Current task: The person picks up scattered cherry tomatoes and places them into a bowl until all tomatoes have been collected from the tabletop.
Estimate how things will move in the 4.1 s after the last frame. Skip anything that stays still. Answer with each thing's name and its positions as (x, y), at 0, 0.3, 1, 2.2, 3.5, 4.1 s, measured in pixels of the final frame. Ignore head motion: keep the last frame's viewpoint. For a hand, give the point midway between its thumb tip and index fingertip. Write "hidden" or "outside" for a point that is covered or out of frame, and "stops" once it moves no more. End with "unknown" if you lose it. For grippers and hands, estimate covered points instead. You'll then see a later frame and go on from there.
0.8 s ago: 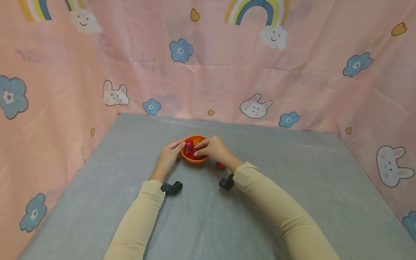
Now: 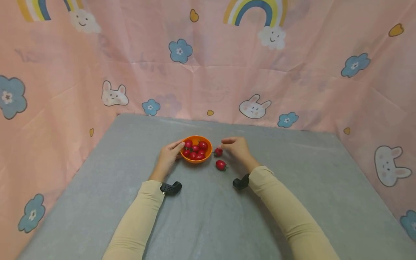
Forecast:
red cherry tomato: (218, 152) (218, 152) (220, 146) (197, 145) stops
right hand: (226, 144) (224, 146) (225, 142) (202, 143) (226, 160) (227, 156)

